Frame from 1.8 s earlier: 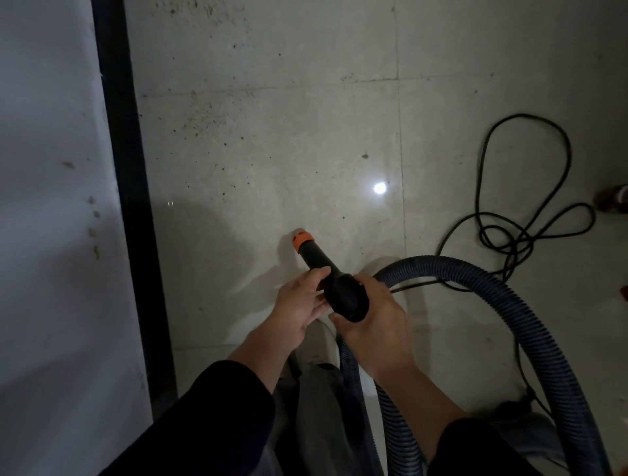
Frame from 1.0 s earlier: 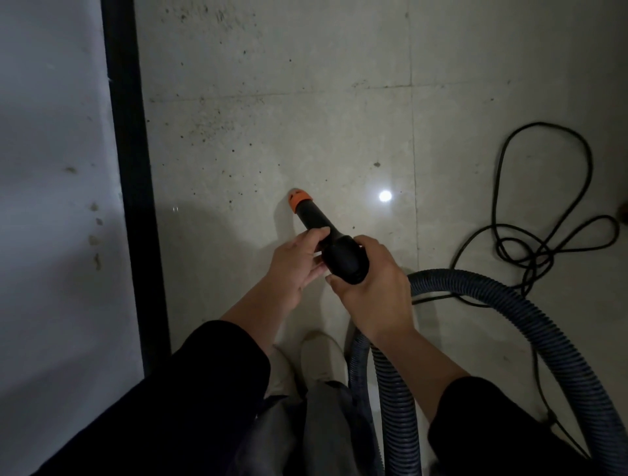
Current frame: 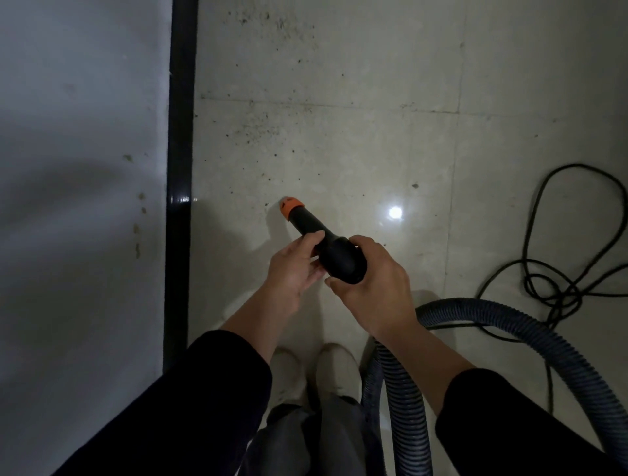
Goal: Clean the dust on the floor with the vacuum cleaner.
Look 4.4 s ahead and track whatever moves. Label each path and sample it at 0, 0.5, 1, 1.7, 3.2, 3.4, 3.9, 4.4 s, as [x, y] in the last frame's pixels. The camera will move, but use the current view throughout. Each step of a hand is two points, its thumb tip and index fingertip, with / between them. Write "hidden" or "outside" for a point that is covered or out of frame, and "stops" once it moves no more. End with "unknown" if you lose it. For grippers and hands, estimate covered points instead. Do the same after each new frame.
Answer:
black vacuum hose with orange-tipped nozzle: [336, 252] [305, 256] [286, 265] [251, 263] [229, 293] [227, 276] [229, 259] [247, 246]
left hand: [320, 232]/[322, 234] [289, 238]/[291, 241] [271, 248]/[276, 249] [234, 247]/[242, 248] [213, 280]/[224, 282] [211, 264]/[221, 266] [213, 246]/[222, 246] [230, 230]/[240, 232]
right hand: [328, 277]/[344, 242] [297, 282]/[311, 244] [279, 290]/[290, 254] [244, 288]/[252, 250] [227, 318]/[227, 281] [226, 302]/[228, 267] [228, 282]/[231, 248] [243, 269]/[248, 234]

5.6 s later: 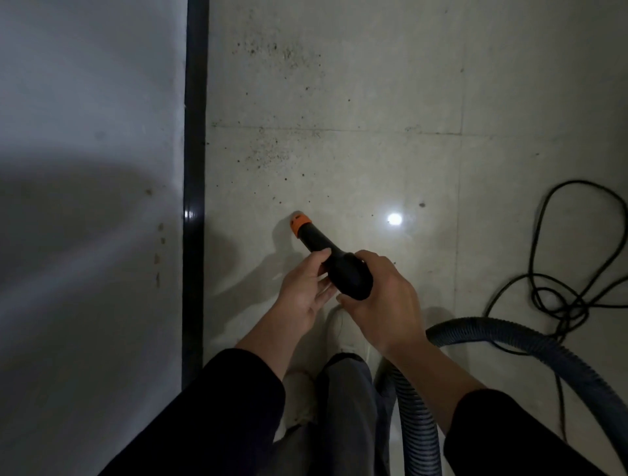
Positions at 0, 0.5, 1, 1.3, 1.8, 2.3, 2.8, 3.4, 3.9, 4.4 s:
black vacuum hose with orange-tipped nozzle: [341, 267] [384, 257] [423, 273] [400, 270] [350, 260] [353, 251] [319, 244] [287, 230] [260, 219] [266, 212]
left hand: [329, 251]/[331, 255] [371, 240]/[371, 245] [409, 251]/[408, 255] [385, 250]/[385, 255] [338, 240]/[338, 245] [340, 232]/[339, 238] [307, 227]/[307, 235] [274, 215]/[280, 220] [246, 206]/[254, 211] [253, 200]/[262, 204]
right hand: [339, 292]/[347, 259] [382, 281]/[394, 248] [419, 294]/[435, 263] [397, 293]/[410, 261] [349, 284]/[358, 248] [349, 274]/[360, 239] [318, 265]/[324, 230] [287, 251]/[292, 215] [262, 240]/[264, 208] [270, 233]/[272, 201]

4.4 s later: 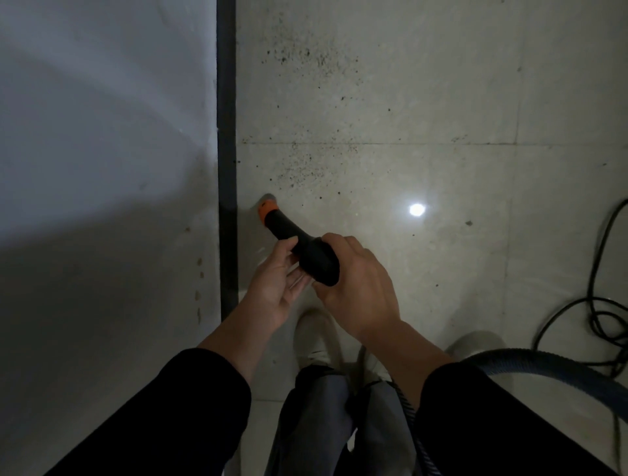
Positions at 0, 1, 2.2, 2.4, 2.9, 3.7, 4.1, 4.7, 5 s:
black vacuum hose with orange-tipped nozzle: [312, 253] [396, 257] [470, 256] [471, 262] [454, 258] [491, 248] [471, 250] [463, 223] [474, 210]
left hand: [297, 239]/[305, 242] [380, 239]/[379, 239] [453, 240]/[444, 240] [453, 245]/[445, 245] [438, 242]/[433, 238] [478, 228]/[475, 227] [453, 231]/[450, 228] [451, 204]/[448, 204] [461, 192]/[459, 192]
right hand: [317, 278]/[318, 243] [397, 287]/[408, 247] [475, 301]/[479, 251] [479, 306]/[477, 256] [458, 293]/[461, 255] [489, 282]/[499, 241] [472, 284]/[472, 247] [461, 254]/[472, 227] [470, 239]/[486, 203]

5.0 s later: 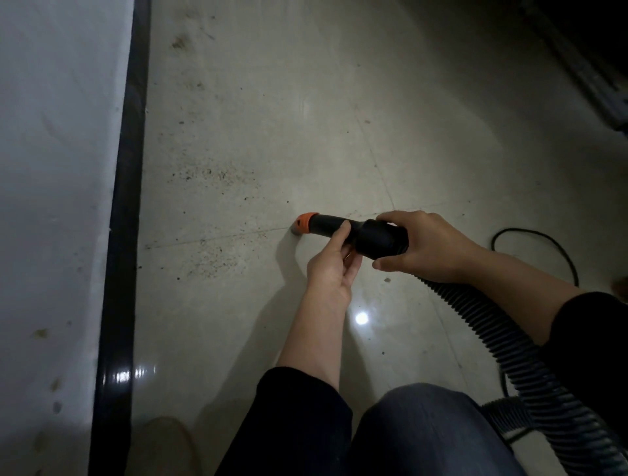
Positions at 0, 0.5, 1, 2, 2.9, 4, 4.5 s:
black vacuum hose with orange-tipped nozzle: [369, 238] [366, 238] [329, 249] [271, 265] [205, 267] [216, 288] [228, 271]
left hand: [352, 225]/[354, 230] [350, 225]/[351, 233] [313, 240]/[316, 246] [250, 258]/[257, 261] [184, 263]/[194, 263] [196, 286]/[201, 287] [207, 265]/[214, 265]
right hand: [373, 261]/[374, 227] [372, 259]/[370, 223] [340, 271]/[331, 238] [284, 290]/[270, 259] [215, 293]/[204, 260] [232, 311]/[211, 285] [237, 299]/[223, 267]

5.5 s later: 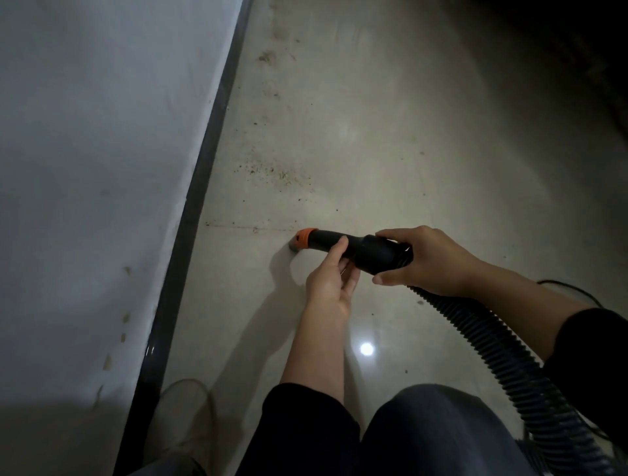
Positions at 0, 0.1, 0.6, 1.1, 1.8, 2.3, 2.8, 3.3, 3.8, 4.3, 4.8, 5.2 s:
black vacuum hose with orange-tipped nozzle: [366, 252] [374, 253] [383, 263] [377, 263] [428, 252] [415, 231] [406, 219] [391, 221] [379, 218] [340, 220] [319, 222] [302, 221]
left hand: [350, 241]/[351, 246] [359, 242]/[360, 247] [366, 251]/[365, 256] [360, 250]/[359, 255] [417, 240]/[414, 246] [404, 218]/[400, 227] [396, 209]/[392, 216] [379, 210]/[377, 216] [364, 207]/[363, 214] [325, 210]/[325, 217] [306, 210]/[305, 217] [289, 210]/[289, 216]
right hand: [373, 277]/[371, 241] [381, 278]/[380, 243] [389, 287]/[384, 252] [384, 287]/[380, 250] [432, 271]/[435, 250] [417, 247]/[420, 233] [410, 235]/[410, 217] [399, 238]/[394, 219] [385, 235]/[382, 214] [348, 238]/[342, 216] [329, 240]/[325, 219] [311, 240]/[309, 220]

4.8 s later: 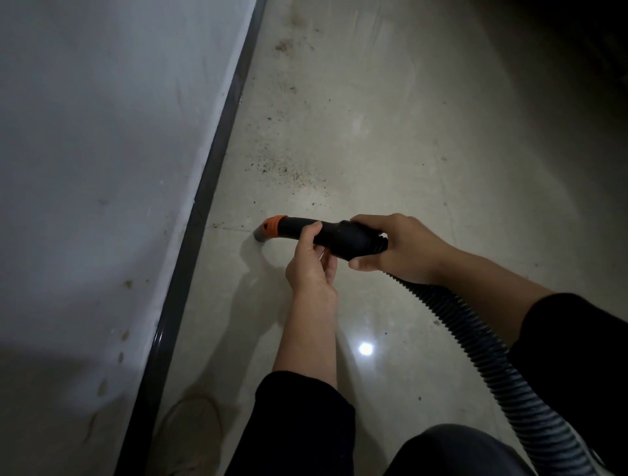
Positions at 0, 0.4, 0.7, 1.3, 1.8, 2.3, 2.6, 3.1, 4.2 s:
black vacuum hose with orange-tipped nozzle: [339, 238] [321, 237] [300, 235] [299, 234] [352, 238] [382, 236] [399, 228] [419, 220] [408, 185]
left hand: [326, 225]/[323, 231] [307, 224]/[306, 229] [285, 222]/[284, 228] [282, 221]/[282, 227] [339, 224]/[338, 231] [372, 225]/[364, 232] [390, 218]/[378, 229] [409, 209]/[398, 221] [400, 173]/[396, 183]
right hand: [350, 262]/[347, 236] [330, 260]/[329, 236] [307, 259]/[307, 235] [306, 257]/[306, 234] [358, 262]/[362, 242] [389, 259]/[390, 236] [407, 250]/[406, 226] [426, 236]/[430, 216] [408, 199]/[417, 182]

